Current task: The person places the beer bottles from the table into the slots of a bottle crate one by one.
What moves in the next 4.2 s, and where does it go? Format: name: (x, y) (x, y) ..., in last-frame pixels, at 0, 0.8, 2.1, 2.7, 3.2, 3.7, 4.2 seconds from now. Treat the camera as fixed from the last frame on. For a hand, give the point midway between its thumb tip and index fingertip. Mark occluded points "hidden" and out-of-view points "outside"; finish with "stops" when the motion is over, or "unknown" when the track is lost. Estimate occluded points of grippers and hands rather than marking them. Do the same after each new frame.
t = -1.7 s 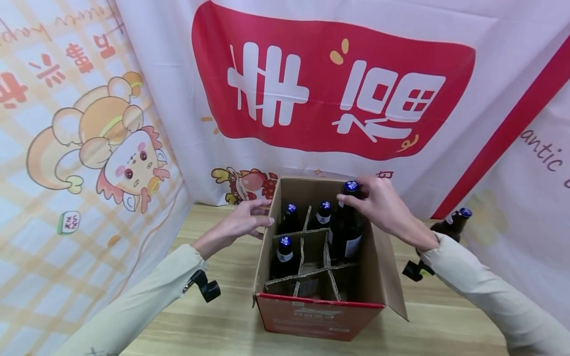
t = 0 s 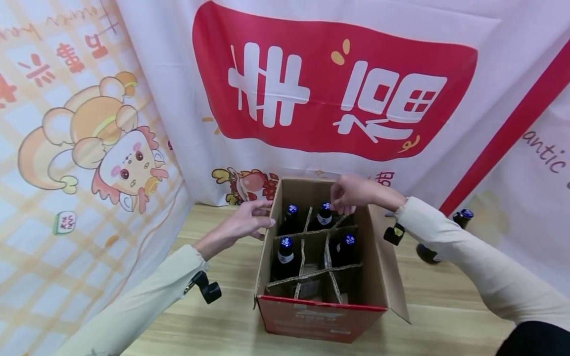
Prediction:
right hand: (329, 209) (362, 185) (447, 198) (451, 212) (446, 213) (433, 209) (432, 198)

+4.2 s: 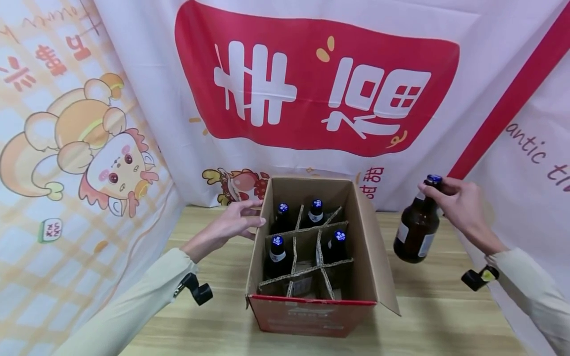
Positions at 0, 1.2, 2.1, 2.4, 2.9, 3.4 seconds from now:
brown beer bottle with blue cap: (418, 223) (399, 188) (328, 237) (310, 251) (309, 267) (308, 286)
right hand: (419, 191) (426, 143) (328, 190) (307, 206) (291, 240) (303, 277)

